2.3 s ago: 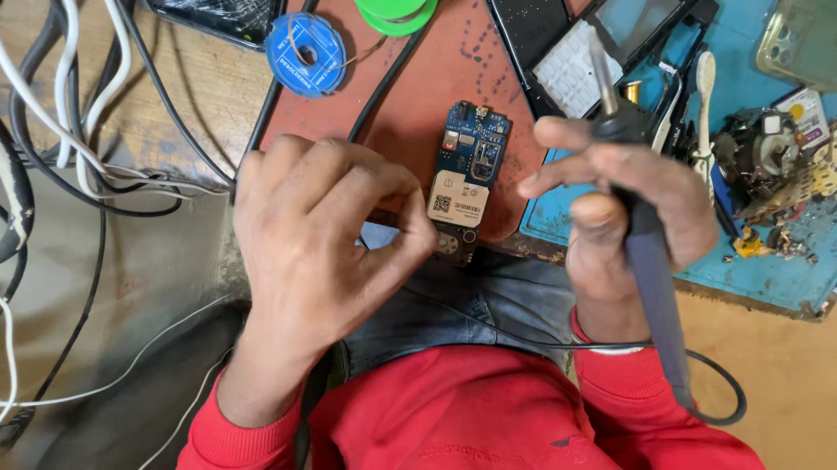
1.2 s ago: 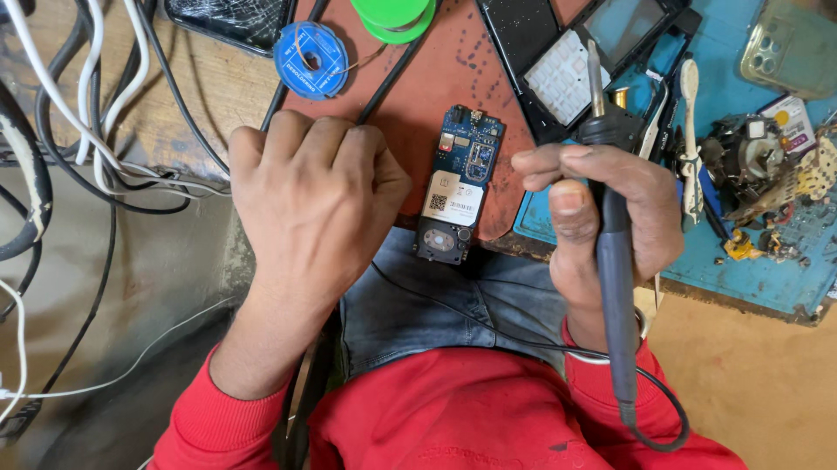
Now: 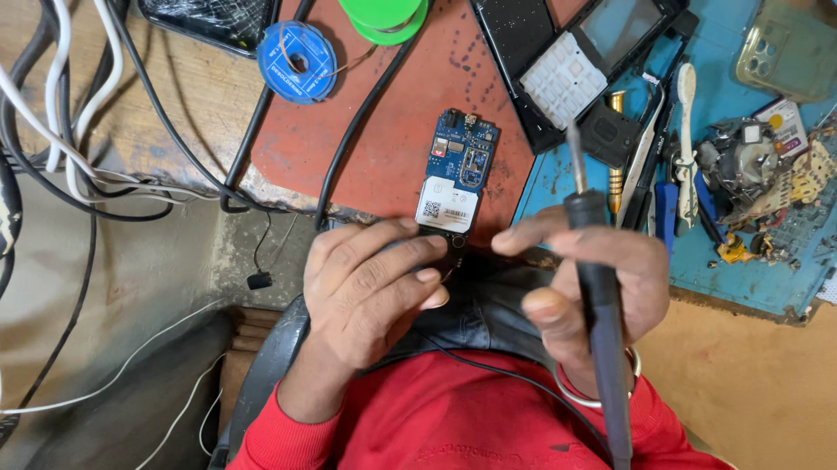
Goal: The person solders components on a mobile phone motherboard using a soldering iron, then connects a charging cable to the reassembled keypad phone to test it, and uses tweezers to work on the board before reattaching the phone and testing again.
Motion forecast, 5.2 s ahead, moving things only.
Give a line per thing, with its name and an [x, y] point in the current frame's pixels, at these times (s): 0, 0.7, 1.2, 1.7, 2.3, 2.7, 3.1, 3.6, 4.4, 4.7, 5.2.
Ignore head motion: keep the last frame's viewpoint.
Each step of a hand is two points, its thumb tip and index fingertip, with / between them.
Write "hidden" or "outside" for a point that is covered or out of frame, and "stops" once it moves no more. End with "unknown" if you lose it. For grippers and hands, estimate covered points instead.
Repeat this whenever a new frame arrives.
grey soldering iron: [602, 300] [585, 278] [538, 343] [556, 371] [532, 215] [518, 201] [502, 204] [505, 208] [507, 198] [507, 204] [508, 206]
blue phone motherboard: [454, 188] [450, 212] [407, 228] [421, 236] [450, 248] [452, 246] [450, 249] [449, 248] [454, 249] stops
left hand: [449, 293]/[425, 279] [412, 274]/[398, 276] [373, 311]/[364, 307] [405, 333]/[395, 339] [420, 299]/[414, 285] [409, 287]/[403, 279] [412, 275]/[410, 272] [414, 271]/[412, 270] [419, 268]/[416, 272] stops
right hand: [543, 280]/[588, 225] [547, 239]/[584, 215] [499, 316]/[535, 303] [518, 329]/[553, 297] [438, 182]/[464, 152] [425, 170]/[446, 138] [410, 157]/[433, 134] [409, 163]/[436, 135] [416, 165]/[444, 137] stops

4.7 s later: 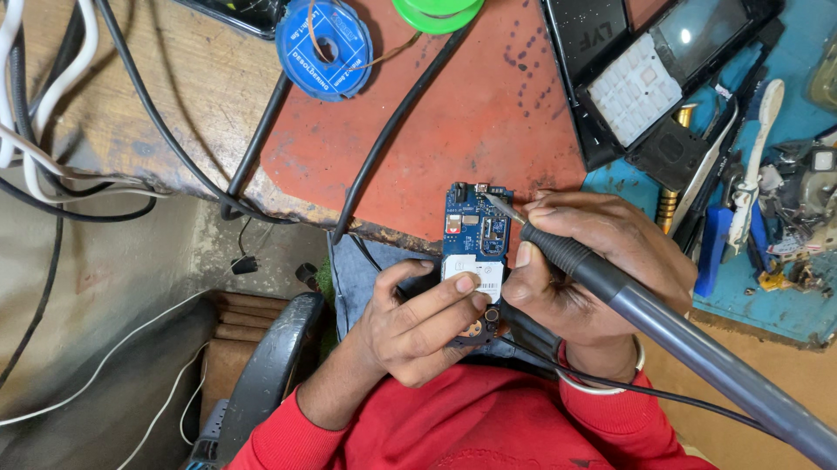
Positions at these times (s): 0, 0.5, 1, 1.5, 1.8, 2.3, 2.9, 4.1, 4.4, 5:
grey soldering iron: [643, 307] [644, 309] [645, 309] [648, 307] [654, 304] [661, 305] [659, 300] [647, 310] [665, 306] [623, 310]
blue phone motherboard: [475, 265] [476, 267] [480, 266] [483, 266] [484, 267] [486, 267] [489, 262] [491, 260] [492, 264] [472, 253]
left hand: [475, 325]/[476, 331] [480, 327]/[478, 332] [478, 322]/[478, 331] [489, 320]/[489, 327] [496, 326]/[488, 332] [492, 326]/[485, 328] [490, 320]/[486, 325] [496, 317]/[487, 323] [507, 333]/[489, 335] [459, 302]/[461, 306]
right hand: [522, 238]/[552, 209] [524, 244]/[553, 211] [528, 245]/[556, 213] [533, 237]/[560, 211] [537, 237]/[565, 206] [539, 234]/[568, 205] [545, 229]/[574, 201] [542, 225]/[566, 204] [586, 232]/[605, 203] [526, 252]/[560, 222]

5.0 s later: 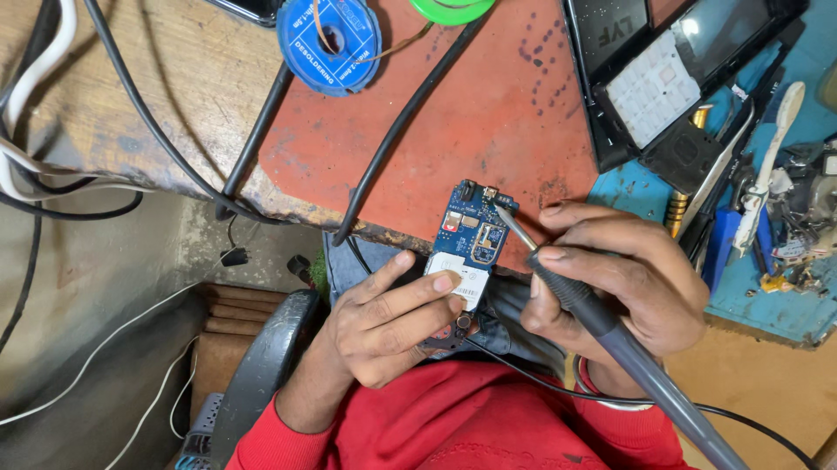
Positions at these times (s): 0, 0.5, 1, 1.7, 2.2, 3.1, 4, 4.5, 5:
grey soldering iron: [617, 339] [615, 330] [620, 336] [629, 348] [700, 351] outside [644, 353] [635, 321] [619, 315]
blue phone motherboard: [462, 265] [462, 262] [463, 263] [466, 263] [465, 268] [472, 306] [465, 260] [465, 251] [464, 247]
left hand: [447, 316]/[449, 321] [454, 317]/[458, 315] [465, 321]/[456, 328] [468, 331]/[450, 334] [481, 338]/[455, 344] [494, 373]/[465, 387] [474, 334]/[469, 327] [467, 318]/[466, 315] [470, 311]/[473, 305]
right hand: [518, 273]/[554, 244] [512, 263]/[549, 232] [514, 266]/[551, 240] [526, 263]/[557, 244] [645, 256]/[708, 253] outside [531, 249]/[564, 223] [526, 235]/[560, 207] [525, 226]/[558, 200]

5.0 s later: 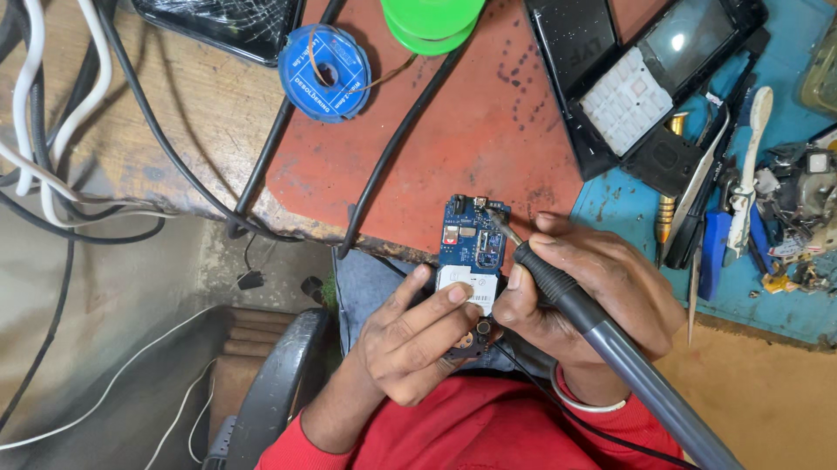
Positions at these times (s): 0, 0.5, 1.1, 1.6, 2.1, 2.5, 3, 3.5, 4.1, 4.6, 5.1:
grey soldering iron: [609, 341] [605, 340] [603, 343] [606, 345] [600, 343] [594, 342] [599, 344] [628, 339] [578, 324] [578, 325] [583, 328]
right hand: [519, 259]/[548, 235] [516, 260]/[545, 236] [512, 264]/[541, 236] [515, 265]/[545, 236] [511, 265]/[541, 238] [505, 269]/[536, 241] [512, 266]/[542, 237] [528, 263]/[565, 237] [494, 244]/[523, 224] stops

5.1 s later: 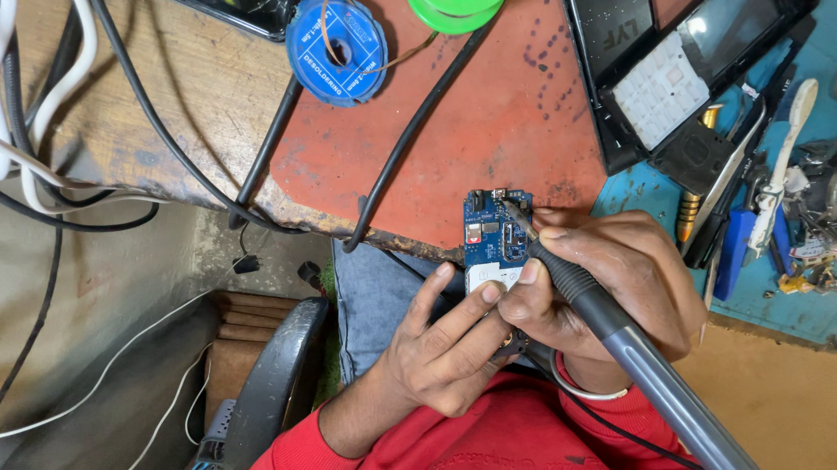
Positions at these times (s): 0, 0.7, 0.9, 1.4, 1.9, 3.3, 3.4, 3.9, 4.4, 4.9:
grey soldering iron: [624, 339] [629, 340] [648, 338] [637, 326] [638, 330] [660, 327] [659, 327] [692, 327] [646, 357] [658, 355]
left hand: [506, 343]/[504, 343] [511, 340]/[499, 341] [504, 337]/[504, 335] [497, 327]/[500, 326] [498, 331]/[499, 331] [498, 332]/[503, 324] [498, 330]/[501, 325] [507, 363]/[499, 354] [520, 352]/[521, 350] [525, 353]/[527, 353]
right hand: [529, 247]/[559, 228] [532, 256]/[568, 231] [538, 261]/[578, 228] [529, 253]/[566, 219] [530, 252]/[569, 220] [543, 247]/[577, 215] [536, 252]/[574, 218] [608, 253]/[650, 222] [556, 275]/[598, 249] [576, 252]/[604, 256]

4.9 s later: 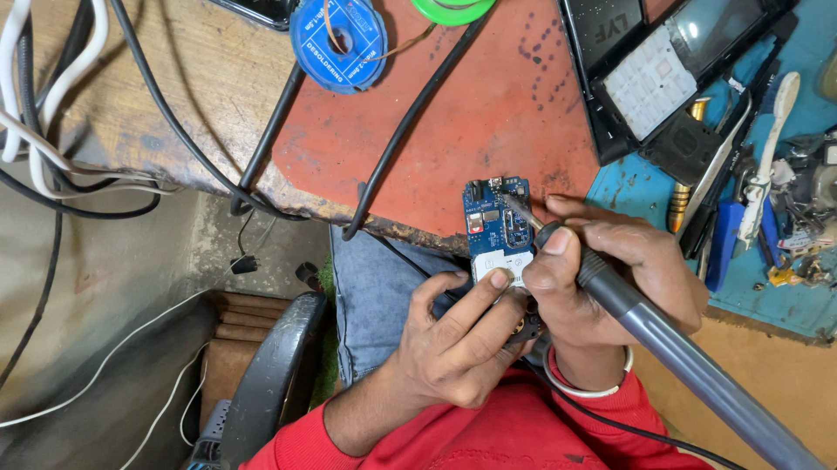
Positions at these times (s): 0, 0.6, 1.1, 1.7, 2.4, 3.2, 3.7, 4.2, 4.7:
grey soldering iron: [643, 321] [631, 317] [624, 317] [637, 321] [699, 306] [677, 308] [651, 313] [648, 311] [697, 306]
left hand: [519, 334]/[521, 333] [518, 336]/[518, 334] [522, 336]/[515, 334] [523, 337]/[516, 335] [532, 346]/[503, 355] [519, 335]/[509, 334] [517, 337]/[502, 336] [518, 334]/[502, 334] [525, 345]/[509, 341]
right hand: [566, 224]/[593, 231] [557, 225]/[586, 225] [548, 224]/[581, 222] [556, 232]/[587, 228] [642, 224]/[655, 205] [561, 233]/[592, 203] [539, 236]/[575, 207] [540, 235]/[576, 207] [586, 239]/[611, 217]

